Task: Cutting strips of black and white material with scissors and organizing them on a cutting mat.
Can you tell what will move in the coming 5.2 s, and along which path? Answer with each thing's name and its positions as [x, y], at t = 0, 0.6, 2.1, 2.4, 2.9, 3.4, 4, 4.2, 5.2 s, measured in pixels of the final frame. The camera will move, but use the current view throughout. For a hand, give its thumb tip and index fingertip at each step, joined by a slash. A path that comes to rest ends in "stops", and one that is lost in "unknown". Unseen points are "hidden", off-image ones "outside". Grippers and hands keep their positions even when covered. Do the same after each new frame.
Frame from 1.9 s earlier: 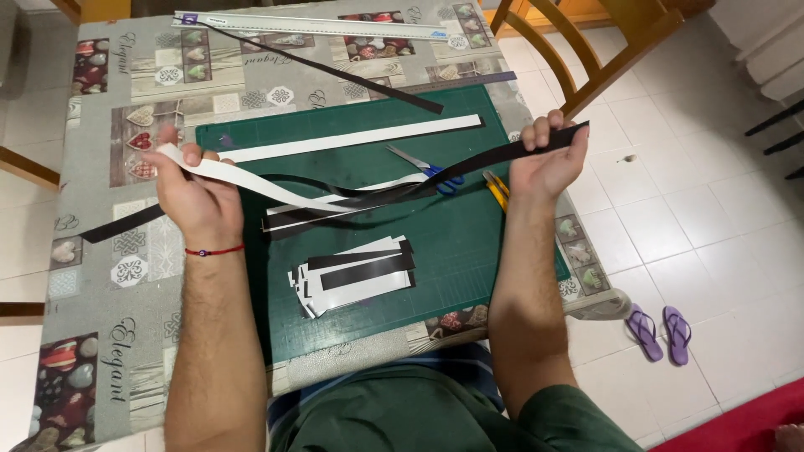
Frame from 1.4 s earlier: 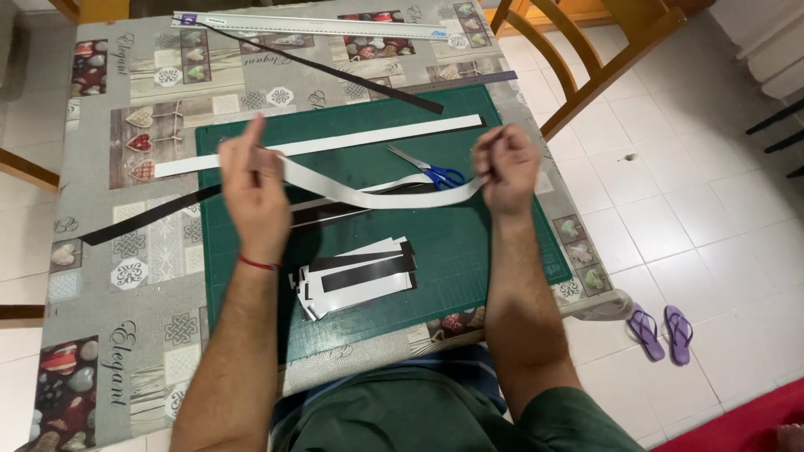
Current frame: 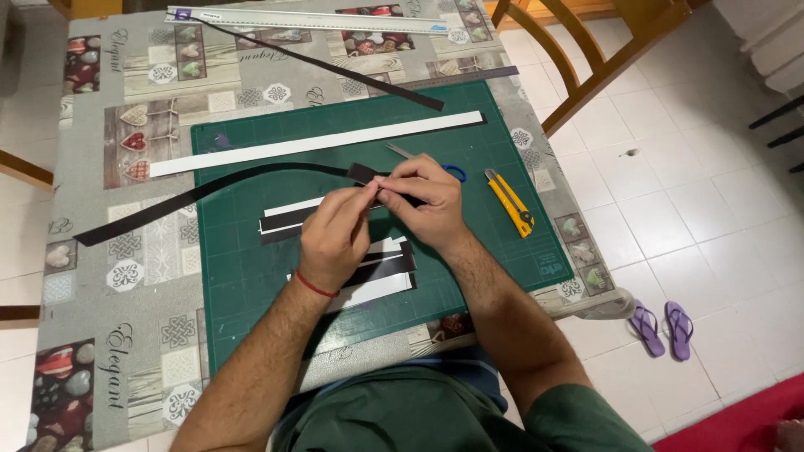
black and white strip: [364, 176] [376, 174] [327, 142] [326, 142] [329, 141] [330, 142] [328, 142] [328, 142] [319, 143]
left hand: [365, 197]/[377, 184] [363, 197]/[376, 190] [202, 145]/[192, 137] [204, 145]/[195, 139] [210, 145]/[201, 136] [210, 144]/[201, 139] [207, 143]/[198, 140] [207, 143]/[198, 140] [198, 143]/[188, 140]
right hand: [376, 190]/[378, 182] [376, 193]/[376, 189] [438, 145]/[439, 129] [446, 138]/[445, 128] [447, 137]/[446, 131] [446, 139]/[445, 132] [446, 141]/[445, 133] [445, 141]/[445, 133] [436, 150]/[440, 139]

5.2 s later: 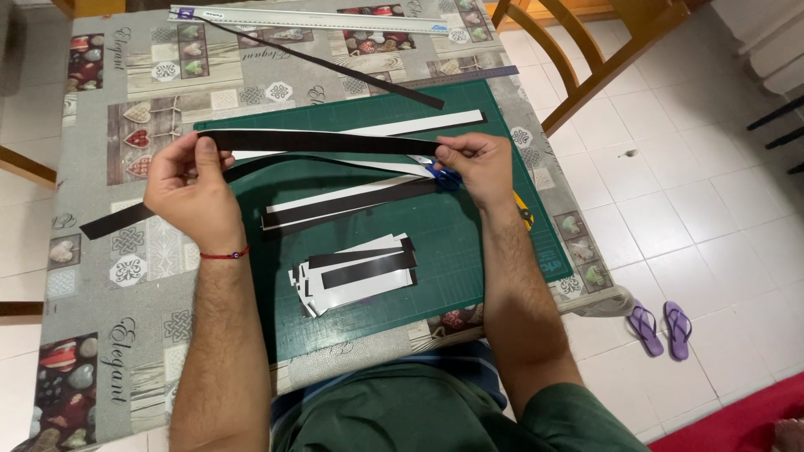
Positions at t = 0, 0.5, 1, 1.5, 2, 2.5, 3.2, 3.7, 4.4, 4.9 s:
black and white strip: [322, 139] [319, 143] [286, 178] [276, 192] [275, 191] [276, 192] [313, 166] [313, 169] [332, 169] [336, 169]
blue-handled scissors: [432, 167] [432, 167] [432, 167] [433, 168] [438, 174] [437, 166] [384, 191] stops
left hand: [202, 138]/[193, 136] [220, 137]/[213, 132] [374, 197]/[376, 181] [357, 191]/[360, 188] [357, 193]/[360, 192] [357, 192]/[360, 191] [297, 155]/[322, 167] [296, 153]/[323, 164] [322, 163]/[337, 177] [324, 164]/[339, 180]
right hand: [437, 147]/[441, 136] [413, 162]/[417, 151] [379, 191]/[381, 179] [444, 186]/[441, 175] [446, 195]/[449, 183] [444, 187]/[450, 170] [411, 223]/[380, 202] [406, 224]/[378, 209] [410, 211]/[382, 206] [405, 209]/[381, 206]

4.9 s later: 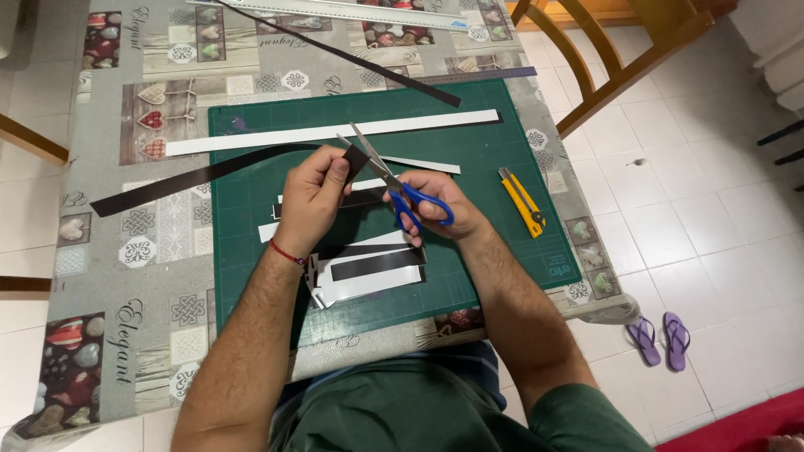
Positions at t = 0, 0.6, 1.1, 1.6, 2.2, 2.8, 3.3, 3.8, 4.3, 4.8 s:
black and white strip: [353, 161] [378, 188] [309, 177] [377, 174] [368, 209] stops
black and white strip: [264, 153] [264, 153] [264, 153] [264, 153] [273, 151] [273, 143] [309, 184] [379, 166] [406, 216] [426, 175]
blue-handled scissors: [396, 185] [428, 153] [412, 163] [457, 130] [455, 138] [469, 163] [483, 166] stops
left hand: [341, 155]/[355, 173] [376, 180]/[379, 187] [393, 198]/[383, 199] [335, 168]/[311, 182] [329, 169]/[327, 140] [301, 148]/[309, 139] [385, 201]/[348, 188] [363, 180]/[361, 162] [394, 220]/[420, 180] [404, 203]/[398, 158]
right hand: [421, 205]/[396, 201] [402, 202]/[412, 155] [397, 197]/[406, 161] [444, 158]/[460, 134] [454, 163]/[460, 140] [476, 175]/[477, 169] [391, 193]/[384, 189] [416, 184]/[423, 173] [382, 220]/[378, 208] [420, 171]/[426, 162]

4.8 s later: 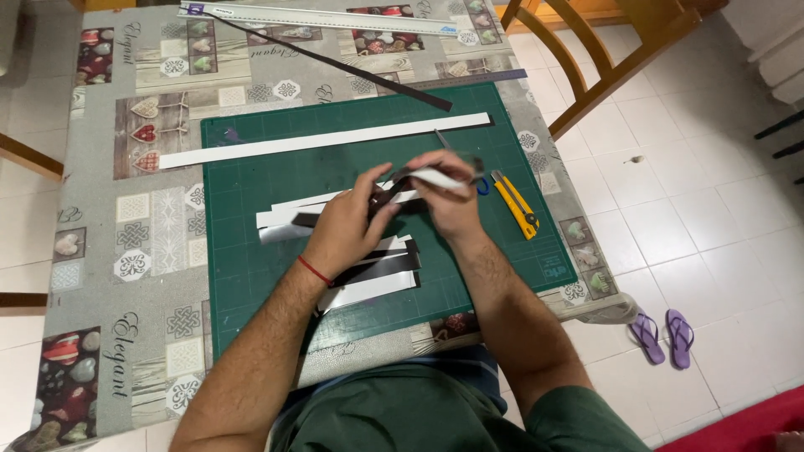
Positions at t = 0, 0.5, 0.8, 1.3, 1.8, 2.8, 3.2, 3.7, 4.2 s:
black and white strip: [415, 180] [426, 156] [418, 162] [404, 158] [392, 171] [375, 153] [375, 152] [350, 153] [322, 196]
left hand: [394, 209]/[387, 164] [375, 196]/[378, 195] [365, 199]/[372, 194] [335, 187]/[345, 175] [326, 195]/[322, 188] [292, 158]/[287, 143] [292, 156]/[287, 144] [278, 153]/[240, 120] [371, 199]/[375, 189]
right hand: [409, 176]/[415, 167] [476, 133]/[458, 132] [469, 134]/[478, 116] [447, 148]/[463, 118] [444, 161]/[456, 141] [461, 151]/[460, 136] [462, 149]/[462, 138] [437, 158]/[435, 148] [390, 198]/[388, 174]

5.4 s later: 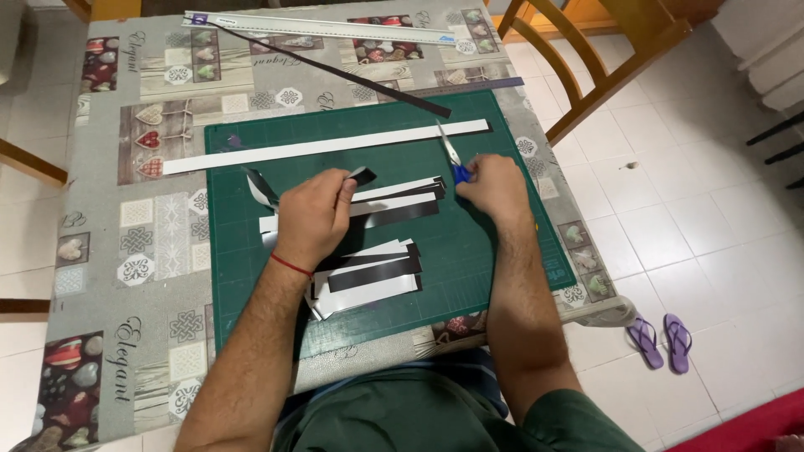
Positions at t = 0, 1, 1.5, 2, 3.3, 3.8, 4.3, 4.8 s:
black and white strip: [352, 180] [327, 162] [346, 172] [341, 169] [362, 185] [367, 188] stops
blue-handled scissors: [457, 164] [358, 208] [365, 199] [391, 174] [419, 163] stops
left hand: [354, 180]/[350, 186] [312, 161]/[332, 185] [335, 170]/[350, 194] [329, 168]/[343, 189] [357, 180]/[356, 198] [362, 185]/[358, 201] [363, 187]/[358, 203] [365, 191]/[362, 204]
right hand: [460, 189]/[470, 180] [417, 227]/[390, 216] [416, 215]/[391, 212] [408, 203]/[414, 182] [419, 178]/[417, 173] [418, 180]/[416, 175] [418, 181]/[416, 176] [410, 173]/[404, 171]

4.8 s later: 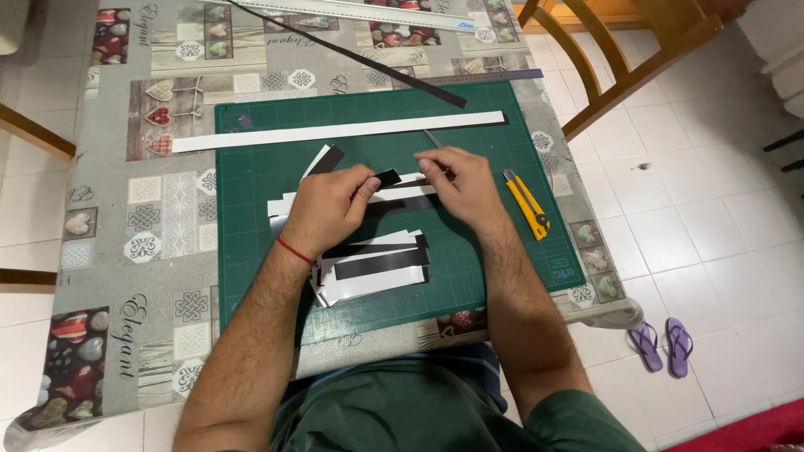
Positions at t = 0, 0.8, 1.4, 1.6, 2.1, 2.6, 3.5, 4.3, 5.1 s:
black and white strip: [381, 180] [378, 185] [386, 179] [393, 166] [402, 150] [370, 201] [372, 208] stops
long white strip: [339, 131] [339, 131] [339, 131] [339, 131] [339, 131] [339, 131] [338, 152] [338, 140] [394, 137]
blue-handled scissors: [437, 144] [437, 144] [437, 144] [437, 144] [437, 144] [437, 144] [476, 168] stops
left hand: [375, 179]/[371, 192] [383, 187]/[375, 199] [373, 191]/[366, 189] [355, 185]/[349, 184] [321, 167]/[321, 176] [294, 210]/[289, 213] [306, 165]/[297, 157] [300, 145]/[297, 148] [376, 185]/[368, 176]
right hand: [422, 162]/[415, 160] [389, 189]/[386, 182] [424, 163]/[420, 164] [456, 140]/[451, 141] [491, 127]/[489, 127] [445, 192]/[449, 190] [471, 181]/[487, 174] [408, 178]/[409, 157] [397, 165]/[394, 149]

